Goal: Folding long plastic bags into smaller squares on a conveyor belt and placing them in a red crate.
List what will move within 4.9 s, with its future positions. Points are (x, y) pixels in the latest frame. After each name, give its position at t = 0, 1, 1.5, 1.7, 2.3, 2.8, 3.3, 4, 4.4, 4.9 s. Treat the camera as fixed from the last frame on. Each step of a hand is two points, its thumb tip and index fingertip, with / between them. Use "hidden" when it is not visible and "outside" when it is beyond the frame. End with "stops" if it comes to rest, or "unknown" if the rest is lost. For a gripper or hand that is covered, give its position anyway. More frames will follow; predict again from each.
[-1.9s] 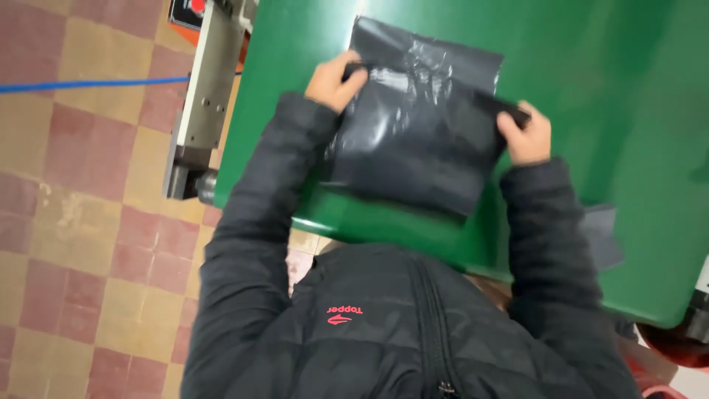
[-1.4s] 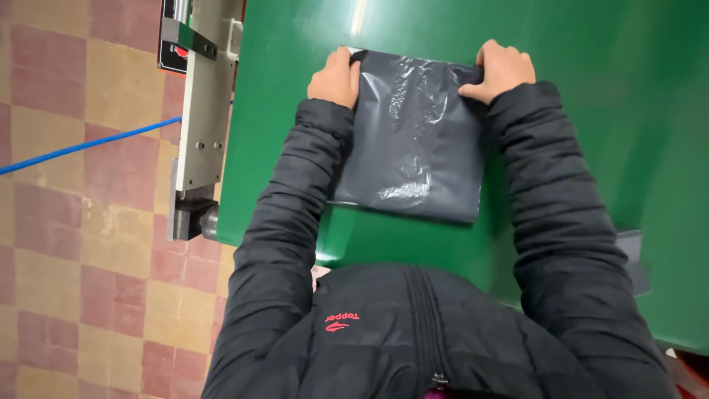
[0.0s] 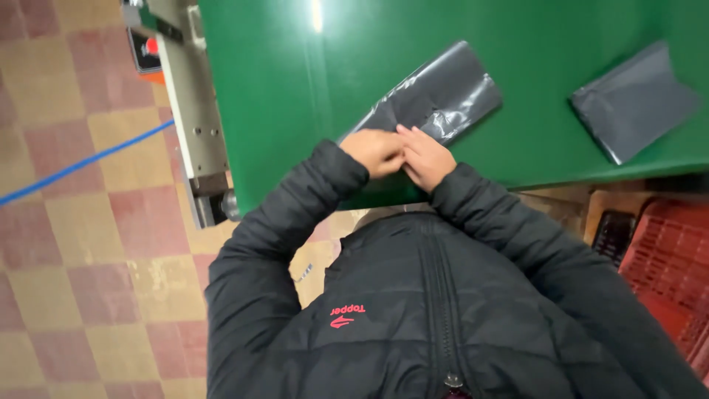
dark gray plastic bag: (430, 102) (611, 91) (652, 38) (649, 47) outside outside stops
left hand: (401, 159)/(403, 150) (569, 70)/(552, 58) (626, 10)/(604, 1) (611, 23)/(601, 3) outside (558, 171)/(552, 171) (557, 173)/(535, 188) (553, 177)/(538, 184) (585, 201)/(564, 187) (583, 210)/(605, 185)
right hand: (405, 163)/(394, 140) (617, 99)/(642, 91) (656, 48)/outside (637, 49)/outside outside (681, 191)/(676, 198) outside outside outside outside

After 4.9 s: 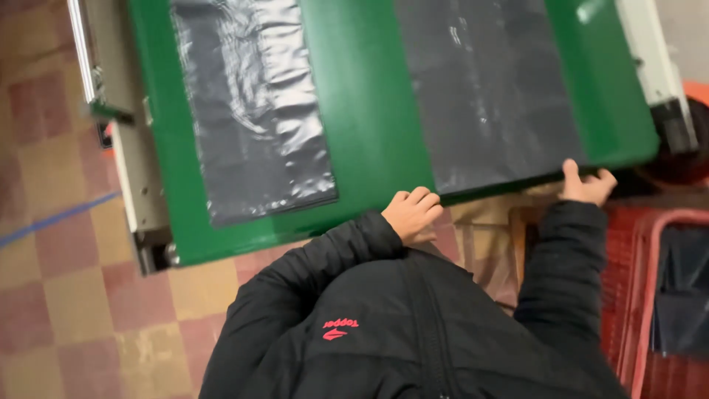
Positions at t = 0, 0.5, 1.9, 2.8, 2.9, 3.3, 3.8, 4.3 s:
dark gray plastic bag: (493, 89) (466, 114) (433, 135) (452, 118) (457, 120) (462, 136) (432, 148) (244, 175)
dark gray plastic bag: (255, 105) (255, 105) (255, 105) (255, 105) (255, 105) (255, 105) (255, 105) (209, 136)
left hand: (432, 236)/(437, 210) (446, 232)/(446, 200) (397, 118)/(386, 106) (399, 185)/(389, 161) (405, 183)/(400, 174) (427, 159)/(426, 157) (418, 134)/(402, 126) (328, 238)/(310, 202)
right hand: (570, 162)/(604, 165) (541, 166)/(574, 159) (457, 90)/(463, 67) (487, 147)/(482, 141) (475, 151)/(472, 139) (443, 192)/(433, 178) (483, 170)/(484, 165) (357, 183)/(346, 165)

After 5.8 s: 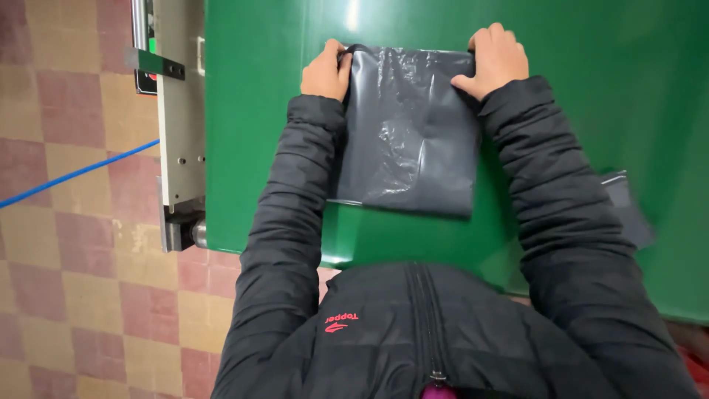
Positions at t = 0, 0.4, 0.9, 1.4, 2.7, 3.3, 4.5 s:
dark gray plastic bag: (408, 131) (409, 119) (409, 132) (412, 126) (664, 92) (621, 83) (669, 291)
left hand: (349, 53)/(340, 51) (427, 106)/(421, 94) (306, 90)/(347, 93) (359, 162)/(357, 160) (652, 53)/(641, 45) (636, 60)/(642, 41) (579, 160)/(554, 174)
right hand: (456, 76)/(475, 45) (463, 70)/(471, 53) (456, 168)/(452, 167) (425, 175)/(415, 158) (690, 108)/outside (667, 99)/outside (658, 320)/(651, 322)

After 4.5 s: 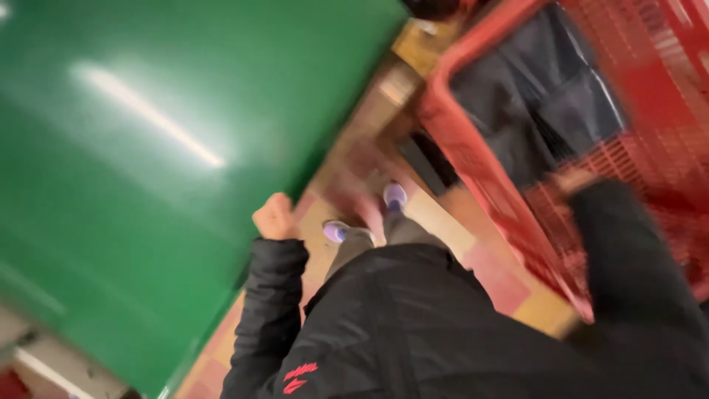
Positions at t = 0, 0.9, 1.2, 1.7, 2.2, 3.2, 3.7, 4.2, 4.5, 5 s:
dark gray plastic bag: hidden (278, 15) (308, 37) (267, 80) (260, 114) (248, 131) (250, 113) (255, 120) (273, 132) (286, 133)
left hand: (278, 194)/(284, 213) (325, 209)/(307, 207) (348, 174)/(325, 147) (315, 199)/(306, 191) (165, 132)/(164, 131) (190, 135)/(233, 110) (227, 151)/(201, 139) (271, 179)/(237, 154) (284, 189)/(282, 187) (264, 137)/(254, 142)
right hand: (555, 168)/(560, 171) (370, 24)/outside (391, 30)/outside (392, 40)/(384, 23) (257, 20)/(272, 33) (246, 92)/(238, 91) (292, 126)/(283, 116) (280, 103)/(270, 60) (304, 191)/(277, 173) (329, 126)/(323, 129)

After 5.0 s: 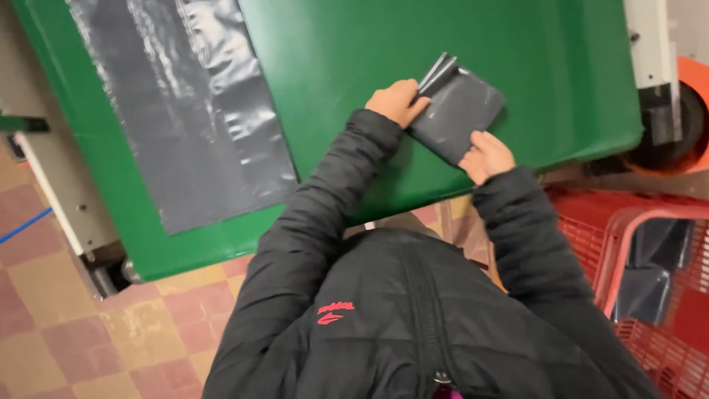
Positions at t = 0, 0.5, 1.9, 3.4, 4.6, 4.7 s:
dark gray plastic bag: (456, 113) (475, 121) (475, 121) (475, 121) hidden hidden
dark gray plastic bag: (186, 105) (243, 93) (300, 114) (308, 126) (428, 65) (426, 60)
left hand: (427, 98)/(410, 92) (310, 177)/(291, 137) (237, 52)/(229, 52) (302, 164)/(301, 169) (404, 40)/(390, 38) (403, 44)/(388, 37)
right hand: (485, 135)/(475, 132) (363, 130)/(352, 110) (350, 60)/(357, 31) (310, 187)/(296, 175) (447, 66)/(480, 47) (441, 70)/(475, 49)

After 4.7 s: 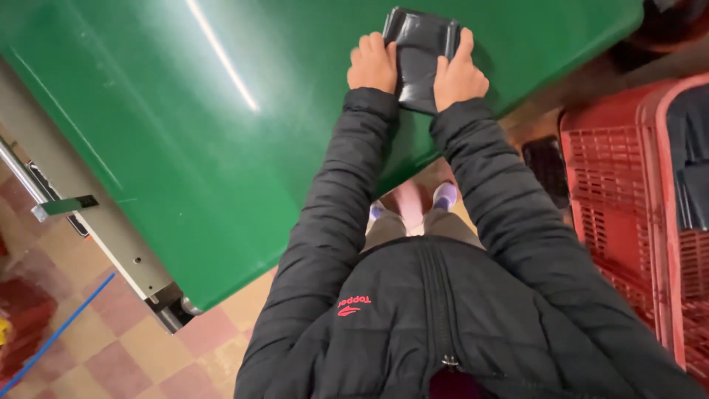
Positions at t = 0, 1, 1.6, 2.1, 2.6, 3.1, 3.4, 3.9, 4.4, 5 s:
dark gray plastic bag: (421, 58) outside outside outside outside outside outside outside hidden hidden
dark gray plastic bag: hidden hidden hidden hidden outside (498, 8) (528, 24) (464, 41) (450, 66) (465, 54)
left hand: (397, 45)/(380, 43) (532, 180)/(513, 180) (490, 176)/(482, 188) (473, 210)/(464, 201) (471, 201)/(460, 190) (509, 166)/(512, 128) (504, 156)/(500, 151) (375, 22)/(368, 21) (362, 16)/(349, 14) (406, 13)/(434, 4)
right hand: (442, 59)/(472, 29) outside (583, 253)/(570, 266) (608, 175)/(609, 167) (579, 62)/(606, 40) (599, 56)/(632, 39) (666, 48)/(684, 24) outside outside outside

